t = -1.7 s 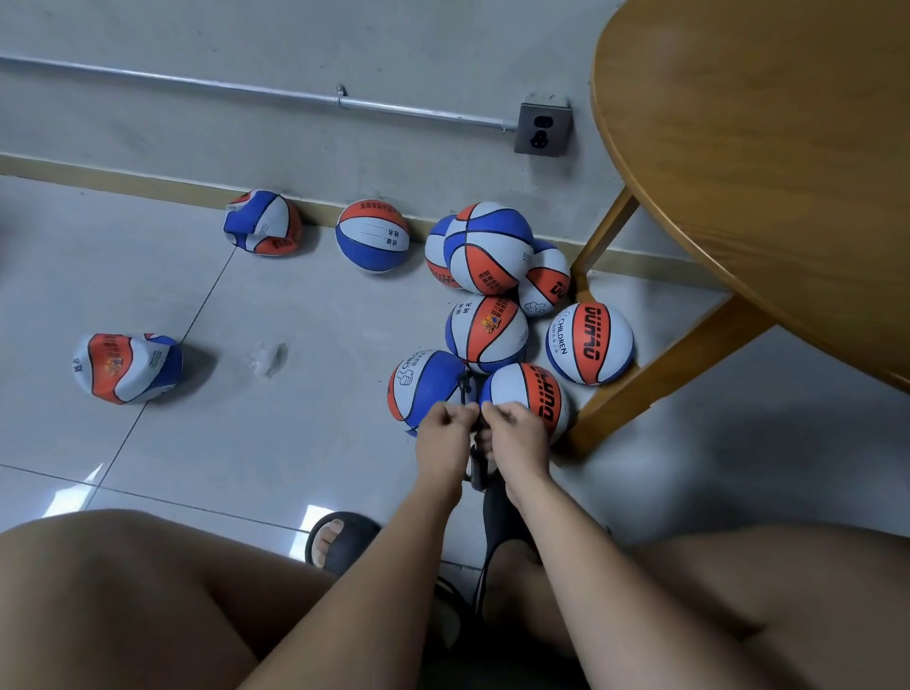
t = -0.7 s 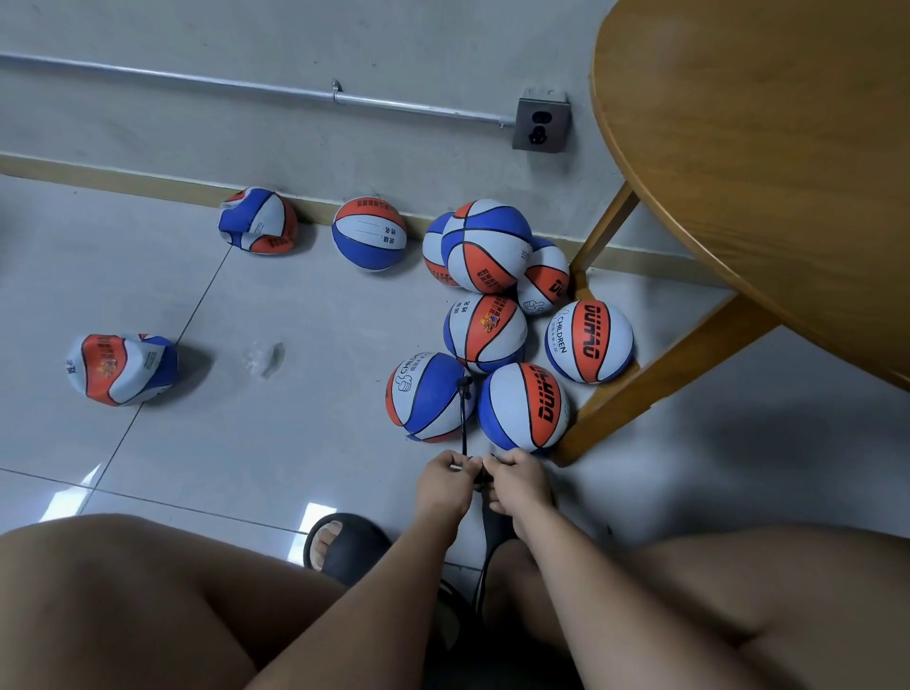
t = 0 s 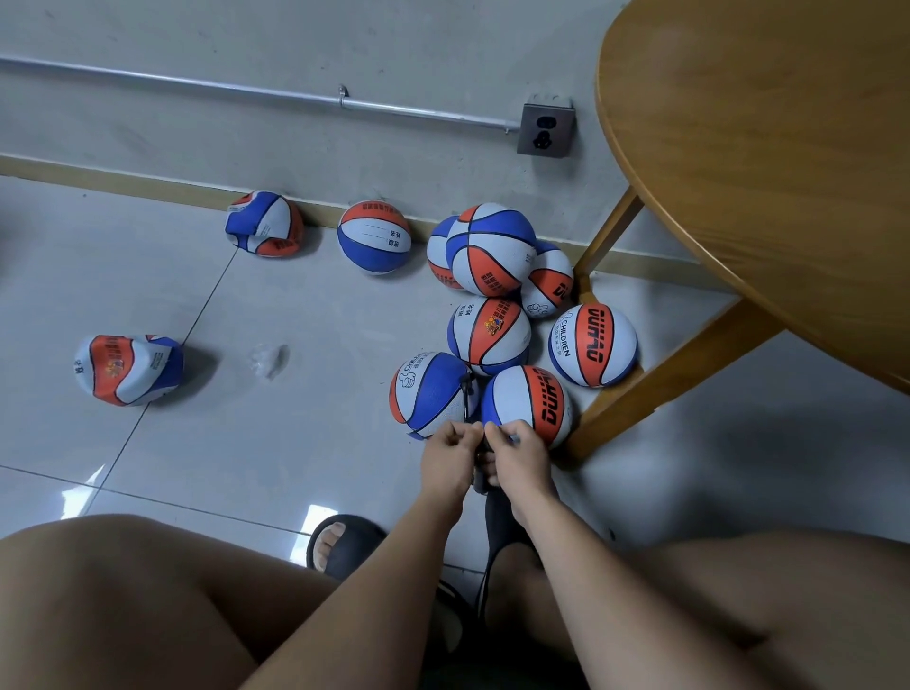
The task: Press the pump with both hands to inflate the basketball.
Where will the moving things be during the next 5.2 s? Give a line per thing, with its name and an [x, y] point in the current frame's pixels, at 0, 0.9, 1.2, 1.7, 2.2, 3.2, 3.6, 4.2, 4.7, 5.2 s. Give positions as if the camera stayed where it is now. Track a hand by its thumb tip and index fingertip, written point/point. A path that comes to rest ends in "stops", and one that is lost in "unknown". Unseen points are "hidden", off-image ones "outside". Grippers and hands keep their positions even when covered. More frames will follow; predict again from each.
black air pump with hose: [481, 458] [479, 438] [480, 457] [484, 476] [481, 452] [483, 440] [481, 453] [487, 457] [483, 452] [486, 480]
left hand: [479, 429]/[477, 445] [476, 401]/[474, 416] [476, 431]/[475, 445] [474, 456]/[474, 468] [477, 424]/[476, 438] [478, 401]/[474, 412] [477, 423]/[477, 435] [474, 426]/[475, 438] [474, 419]/[475, 433] [476, 459]/[474, 473]
right hand: [488, 427]/[492, 440] [486, 396]/[489, 414] [486, 425]/[491, 442] [484, 455]/[486, 469] [485, 416]/[486, 434] [489, 392]/[487, 411] [491, 420]/[490, 437] [488, 422]/[487, 438] [486, 416]/[487, 433] [488, 461]/[487, 471]

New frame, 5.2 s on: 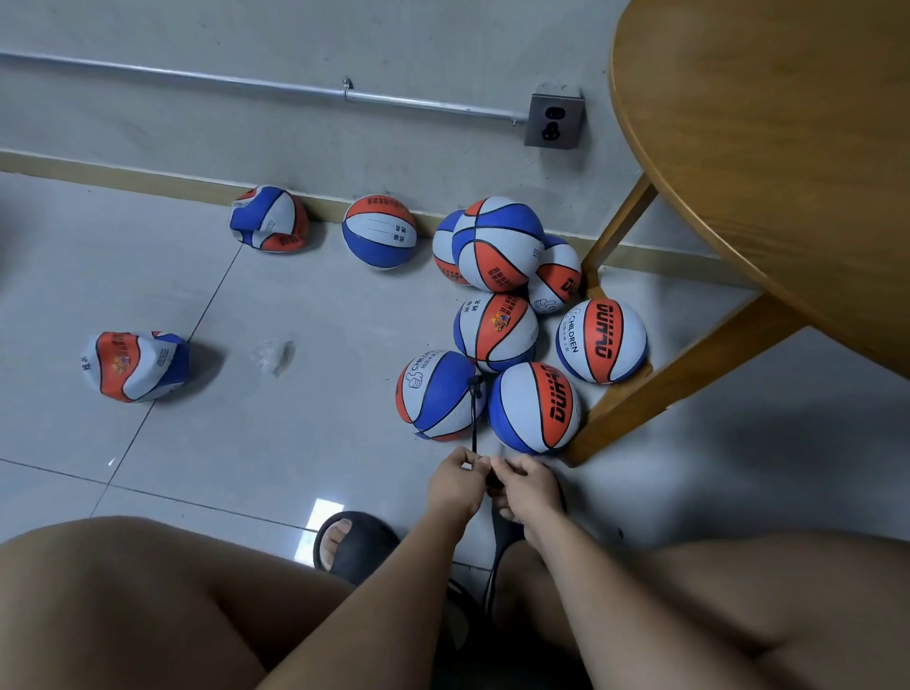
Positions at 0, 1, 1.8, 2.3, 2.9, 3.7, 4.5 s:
black air pump with hose: [493, 478] [494, 460] [486, 446] [492, 468] [492, 440] [493, 463] [480, 453]
left hand: [483, 457]/[481, 471] [486, 434]/[486, 451] [480, 415]/[480, 430] [483, 447]/[487, 460] [478, 405]/[480, 420] [485, 441]/[482, 446] [453, 419]/[429, 361]
right hand: [495, 459]/[495, 469] [494, 429]/[494, 448] [490, 404]/[490, 427] [493, 440]/[493, 458] [492, 395]/[491, 419] [501, 444]/[499, 458] [483, 429]/[483, 446]

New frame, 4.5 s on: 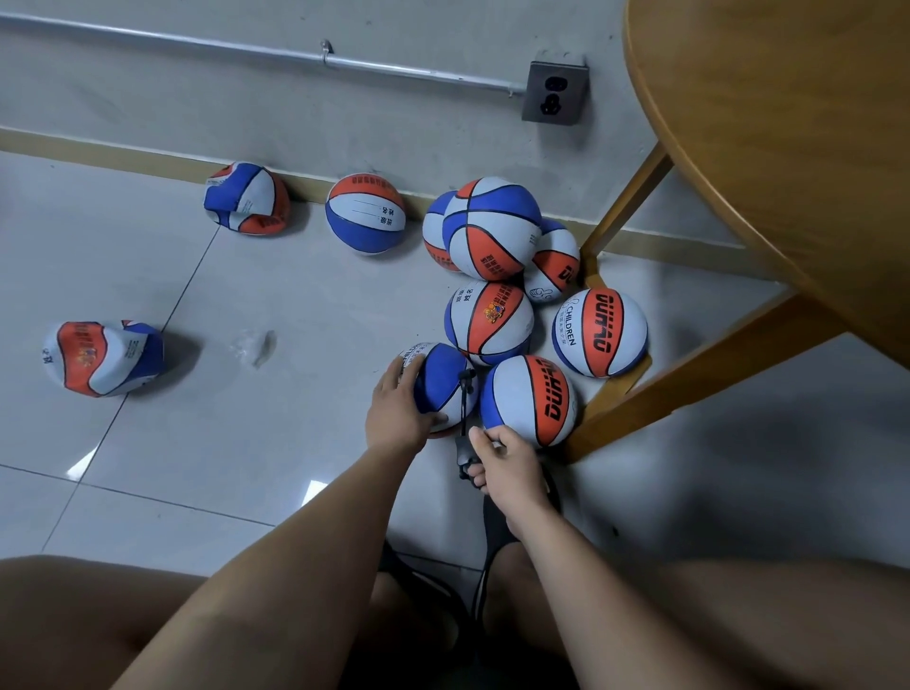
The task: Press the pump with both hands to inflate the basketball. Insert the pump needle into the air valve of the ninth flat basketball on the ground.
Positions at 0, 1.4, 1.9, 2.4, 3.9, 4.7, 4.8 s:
black air pump with hose: [471, 455] [482, 468] [498, 481] [482, 466] [485, 472] [472, 469] [472, 469]
red, white and blue basketball: [437, 387] [431, 386] [436, 385] [407, 366] [408, 281] stops
left hand: [443, 417]/[418, 355] [442, 407]/[418, 356] [447, 400]/[416, 347] [424, 387]/[383, 332] [278, 331]/[262, 302] [133, 382]/[129, 340] [137, 382]/[122, 343]
right hand: [474, 430]/[474, 447] [465, 376]/[477, 383] [469, 383]/[479, 394] [467, 381]/[476, 391] [429, 381]/[438, 389] [400, 384]/[412, 387] [402, 382]/[412, 386]

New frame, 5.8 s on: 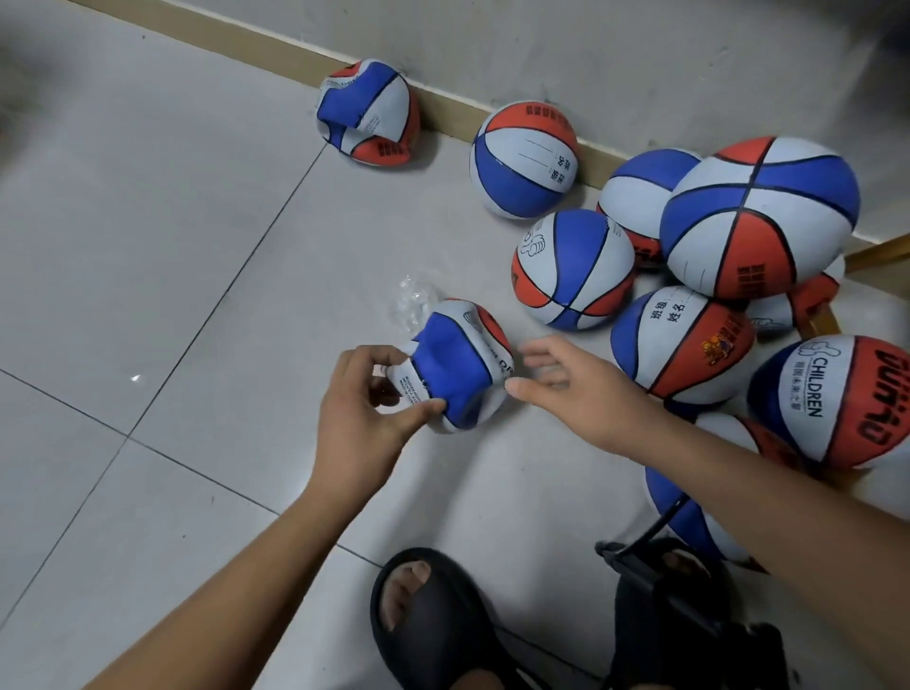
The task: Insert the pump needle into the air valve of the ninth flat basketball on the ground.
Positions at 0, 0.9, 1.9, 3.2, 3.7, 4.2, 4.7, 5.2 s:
black air pump with hose: [685, 605] [685, 605] [700, 618] stops
flat red, white and blue basketball: [454, 364] [484, 399] [592, 473] [588, 470] stops
left hand: [440, 406]/[408, 367] [468, 407]/[453, 422] [576, 479]/[562, 491] [578, 485]/[562, 495] [579, 481]/[565, 494] [580, 487]/[565, 497] [585, 487]/[568, 496] [585, 495]/[564, 503]
right hand: [509, 379]/[518, 353] [631, 410]/[632, 394] [641, 474]/[644, 498] [641, 482]/[659, 507] [637, 483]/[659, 507] [639, 486]/[664, 509] [617, 478]/[649, 490] [607, 475]/[628, 482]

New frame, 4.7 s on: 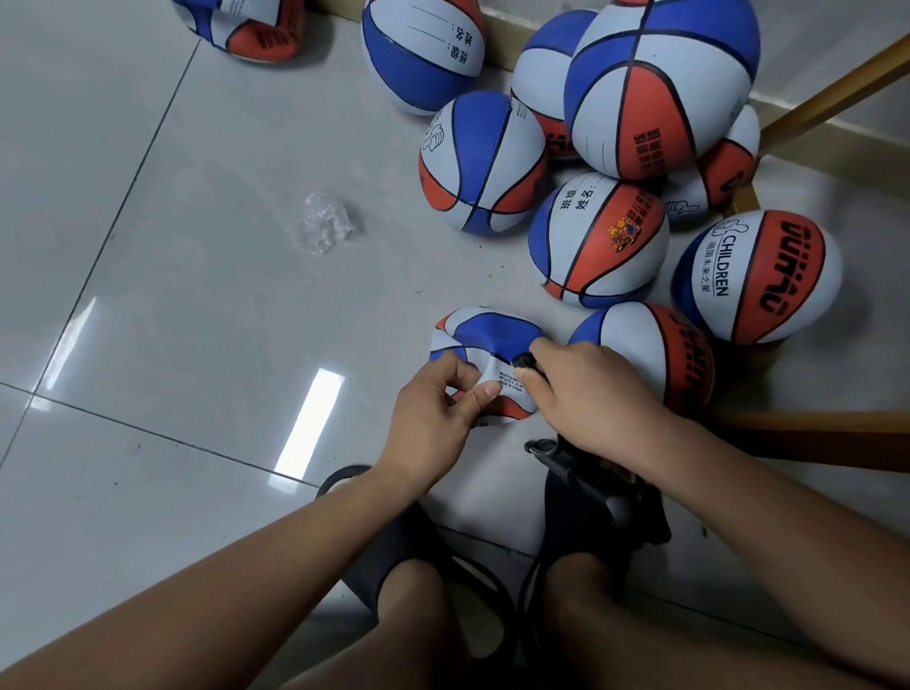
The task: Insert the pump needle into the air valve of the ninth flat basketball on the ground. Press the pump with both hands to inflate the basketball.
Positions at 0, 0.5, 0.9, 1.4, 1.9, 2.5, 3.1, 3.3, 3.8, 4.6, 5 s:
black air pump with hose: [601, 487] [604, 489] [609, 507] [599, 486] [584, 480] [591, 485] [653, 550] [649, 579] [622, 577] [697, 608] [674, 564]
left hand: [492, 383]/[476, 393] [494, 391]/[473, 400] [489, 392]/[467, 397] [487, 381]/[471, 392] [479, 385]/[459, 392] [483, 399]/[464, 404] [504, 350]/[491, 330] [612, 376]/[565, 352] [588, 535]/[574, 461] [661, 545]/[657, 544] [628, 524]/[627, 523]
right hand: [522, 369]/[552, 377] [517, 369]/[535, 374] [502, 372]/[523, 381] [511, 356]/[533, 358] [495, 353]/[530, 381] [503, 366]/[541, 394] [633, 446]/[683, 441] [622, 490]/[661, 489] [653, 564]/[636, 519] [708, 570]/[696, 581] [708, 562]/[669, 532]

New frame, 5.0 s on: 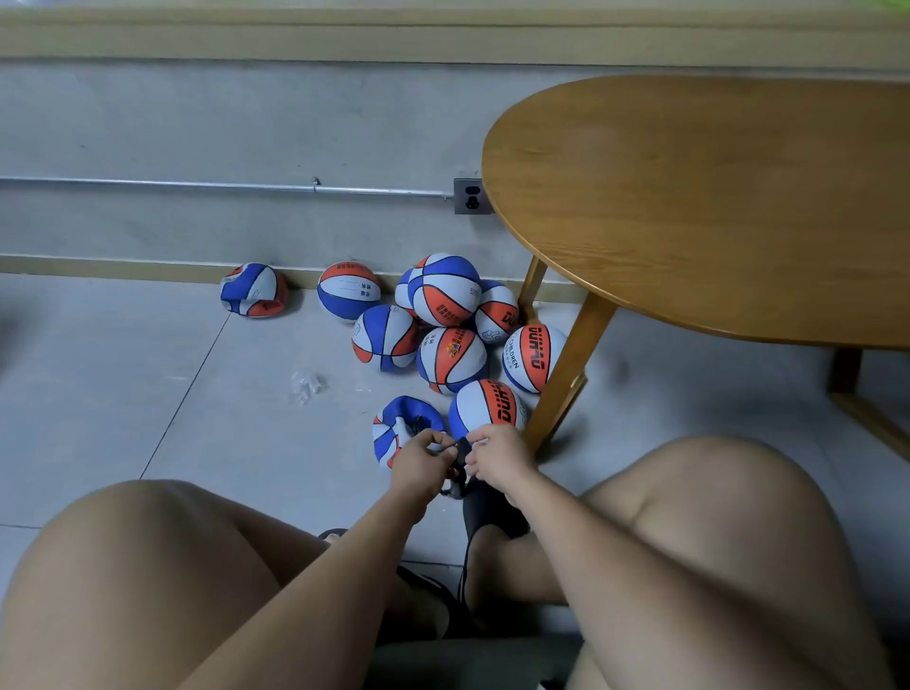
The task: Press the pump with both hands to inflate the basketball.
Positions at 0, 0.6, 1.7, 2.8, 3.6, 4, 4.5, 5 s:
black air pump with hose: [462, 455] [452, 479] [466, 467] [454, 463] [452, 445] [459, 472] [444, 439] [453, 470]
left hand: [448, 452]/[448, 452] [439, 478]/[436, 481] [451, 462]/[449, 464] [448, 452]/[441, 454] [447, 431]/[446, 437] [452, 463]/[446, 469] [439, 414]/[447, 416] [446, 460]/[447, 462]
right hand: [484, 457]/[470, 454] [479, 470]/[469, 465] [484, 470]/[474, 463] [464, 446]/[464, 458] [461, 434]/[461, 443] [462, 464]/[470, 478] [454, 422]/[456, 438] [459, 460]/[463, 469]

